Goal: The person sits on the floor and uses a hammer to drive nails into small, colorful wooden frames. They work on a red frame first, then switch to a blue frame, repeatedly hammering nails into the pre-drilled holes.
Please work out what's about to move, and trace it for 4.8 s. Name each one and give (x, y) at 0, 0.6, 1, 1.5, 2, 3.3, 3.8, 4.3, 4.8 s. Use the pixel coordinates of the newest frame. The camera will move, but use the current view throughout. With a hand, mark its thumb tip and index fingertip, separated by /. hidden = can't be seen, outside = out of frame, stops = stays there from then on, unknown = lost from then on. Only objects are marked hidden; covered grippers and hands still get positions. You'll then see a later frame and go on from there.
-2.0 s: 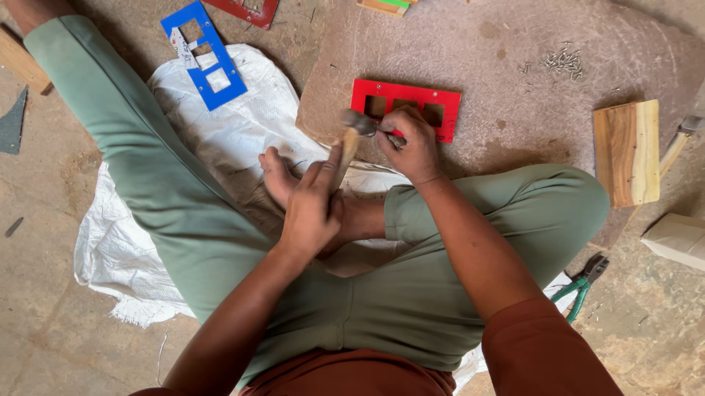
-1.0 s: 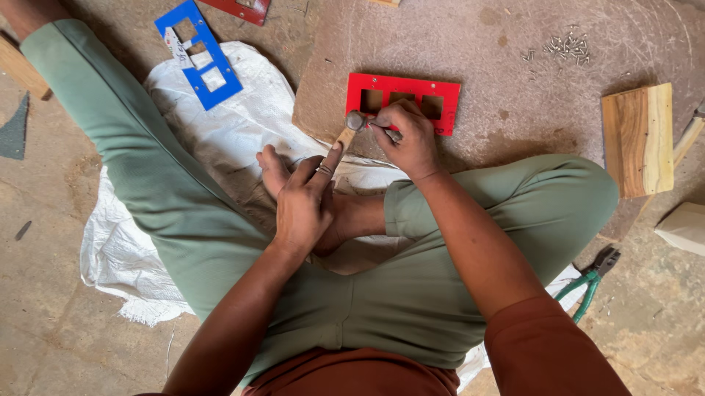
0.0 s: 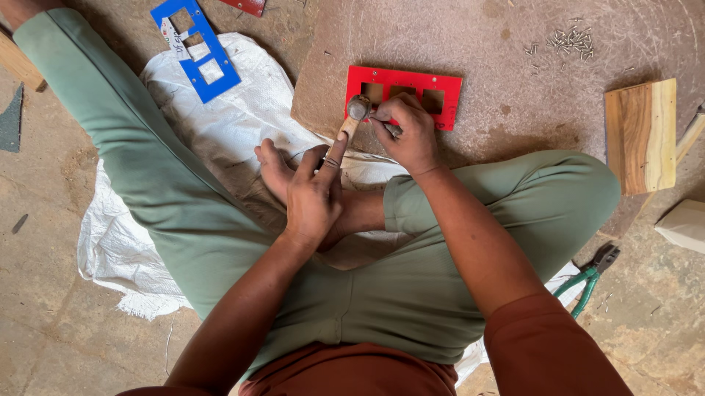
wooden-handled hammer: (345, 133) (343, 133) (343, 132) (344, 133) (318, 134) (319, 141) (289, 143) (329, 165) (329, 165)
left hand: (333, 175)/(345, 140) (330, 182)/(340, 138) (330, 178)/(342, 138) (330, 184)/(341, 136) (309, 177)/(314, 138) (315, 186)/(314, 140) (308, 176)/(287, 134) (366, 125)/(384, 106) (364, 111)/(373, 98)
right hand: (376, 121)/(383, 114) (375, 119)/(382, 114) (374, 118)/(381, 113) (375, 117)/(381, 112) (380, 123)/(380, 111) (379, 132)/(403, 72) (377, 127)/(404, 69) (384, 125)/(406, 63) (378, 114)/(377, 84)

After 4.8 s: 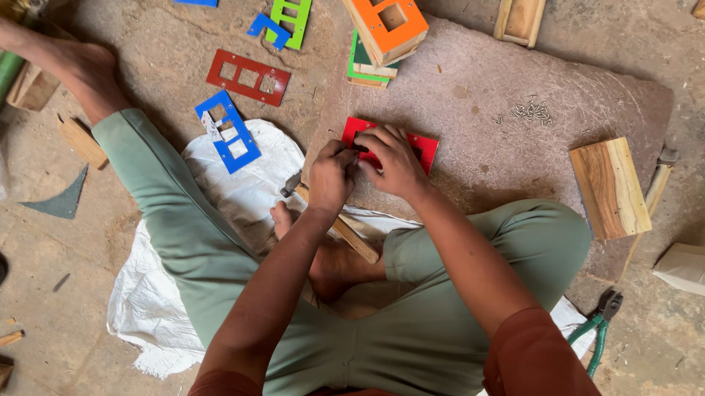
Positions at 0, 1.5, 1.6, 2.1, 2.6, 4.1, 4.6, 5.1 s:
wooden-handled hammer: (327, 217) (327, 217) (327, 217) (333, 219) (305, 224) (340, 176) (335, 173) (309, 188)
left hand: (352, 165)/(358, 154) (352, 196)/(355, 152) (354, 197)/(355, 151) (320, 206)/(289, 179) (316, 222)/(305, 206) (333, 218)/(334, 181) (330, 218)/(328, 179) (304, 230)/(301, 189)
right hand: (363, 166)/(359, 142) (364, 158)/(361, 151) (364, 159)/(361, 151) (365, 161)/(365, 156) (364, 159)/(365, 155) (365, 158)/(371, 153) (366, 159)/(372, 155) (373, 149)/(369, 133)

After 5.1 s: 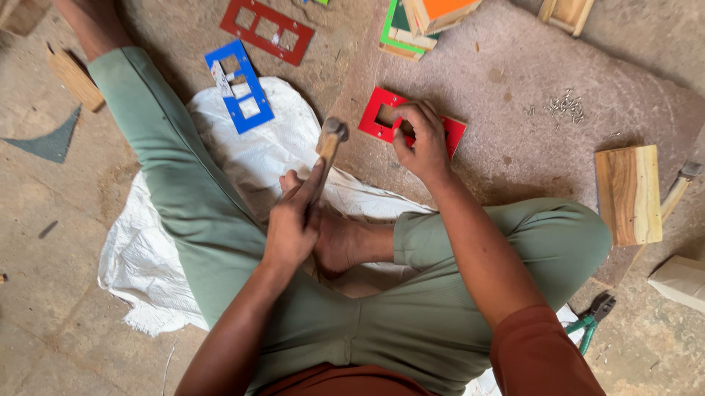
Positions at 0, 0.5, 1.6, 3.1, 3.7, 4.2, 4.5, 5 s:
wooden-handled hammer: (324, 161) (296, 172) (357, 138) (348, 121) (347, 106) (345, 114) (346, 139) (333, 156)
wooden box with bright red three-hole faceplate: (412, 124) (409, 122) (411, 118) (410, 116) (406, 114) stops
left hand: (315, 204)/(318, 161) (293, 215)/(287, 177) (339, 183)/(353, 140) (326, 189)/(330, 148) (324, 182)/(328, 140) (324, 186)/(326, 141) (327, 201)/(332, 157) (322, 209)/(322, 172)
right hand: (397, 128)/(396, 110) (387, 145)/(410, 93) (391, 142)/(408, 92) (381, 139)/(407, 88) (378, 135)/(403, 87) stops

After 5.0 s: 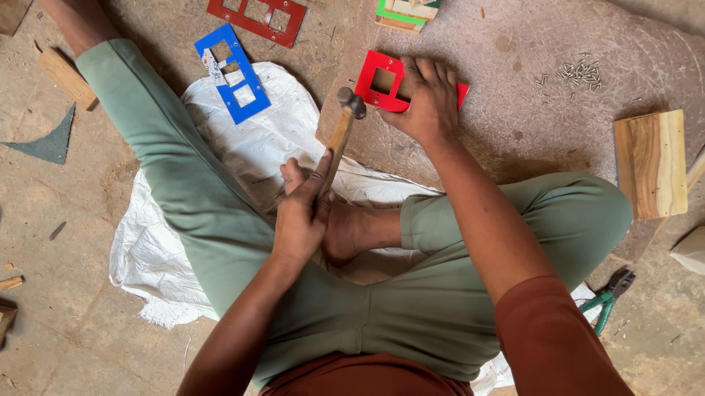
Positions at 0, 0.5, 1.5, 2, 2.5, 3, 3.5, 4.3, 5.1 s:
wooden-handled hammer: (337, 141) (316, 160) (327, 126) (315, 131) (313, 132) (315, 129) (318, 122) (298, 114) (333, 137)
wooden box with bright red three-hole faceplate: (411, 87) (405, 162) (404, 100) stops
left hand: (329, 197)/(326, 159) (313, 208)/(308, 179) (319, 181)/(313, 134) (300, 165)/(313, 120) (297, 163)/(314, 119) (295, 158)/(315, 114) (290, 148)/(308, 122) (290, 147)/(303, 105) (315, 190)/(324, 147)
right hand: (384, 114)/(408, 56) (392, 148)/(393, 148) (376, 126)/(400, 69) (377, 131)/(398, 72) (375, 129)/(397, 71) (376, 129)/(397, 72) (376, 130)/(396, 73) (375, 131)/(393, 73) (375, 128)/(397, 69)

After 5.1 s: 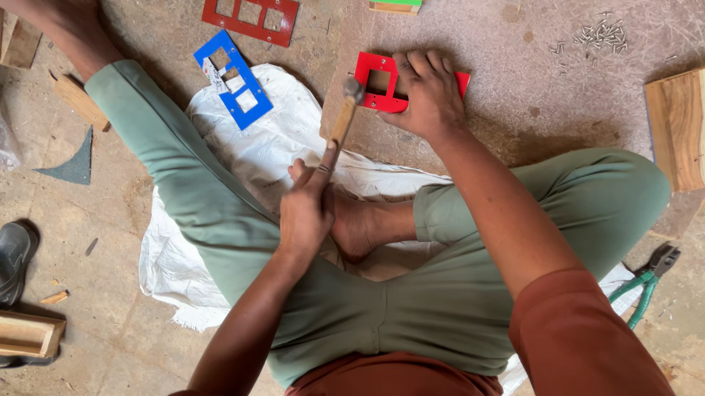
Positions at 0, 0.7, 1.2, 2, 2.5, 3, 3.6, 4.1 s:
wooden-handled hammer: (339, 129) (326, 155) (353, 117) (362, 123) (356, 125) (364, 113) (360, 123) (289, 203)
left hand: (326, 186)/(331, 139) (325, 204)/(321, 166) (336, 177)/(346, 134) (339, 177)/(353, 132) (346, 172)/(355, 137) (347, 172)/(351, 136) (342, 183)/(356, 139) (301, 246)/(290, 205)
right hand: (384, 118)/(401, 54) (392, 107)/(413, 47) (389, 106)/(412, 46) (390, 108)/(413, 45) (392, 106)/(414, 46) (391, 107)/(417, 50) (388, 105)/(413, 50) (392, 120)/(417, 52)

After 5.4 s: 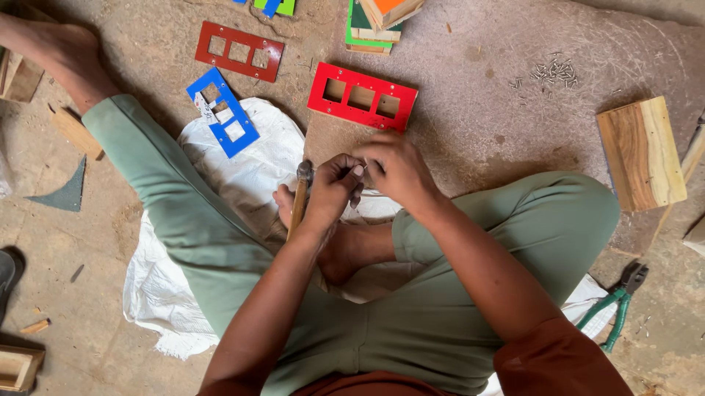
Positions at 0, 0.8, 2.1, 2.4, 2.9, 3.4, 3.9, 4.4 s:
wooden-handled hammer: (298, 204) (305, 197) (307, 221) (322, 223) (352, 159) (369, 139) (363, 139) (311, 159)
left hand: (361, 170)/(363, 174) (318, 202)/(311, 177) (313, 229)/(286, 189) (322, 235)/(322, 209) (341, 206)/(340, 161) (350, 194)/(360, 148) (349, 190)/(357, 147) (315, 207)/(300, 166)
right hand: (366, 160)/(357, 149) (406, 141)/(402, 134) (392, 129)/(391, 124) (392, 126)/(402, 118) (393, 128)/(402, 119) (392, 127)/(402, 119) (392, 129)/(401, 120) (402, 126)/(404, 117)

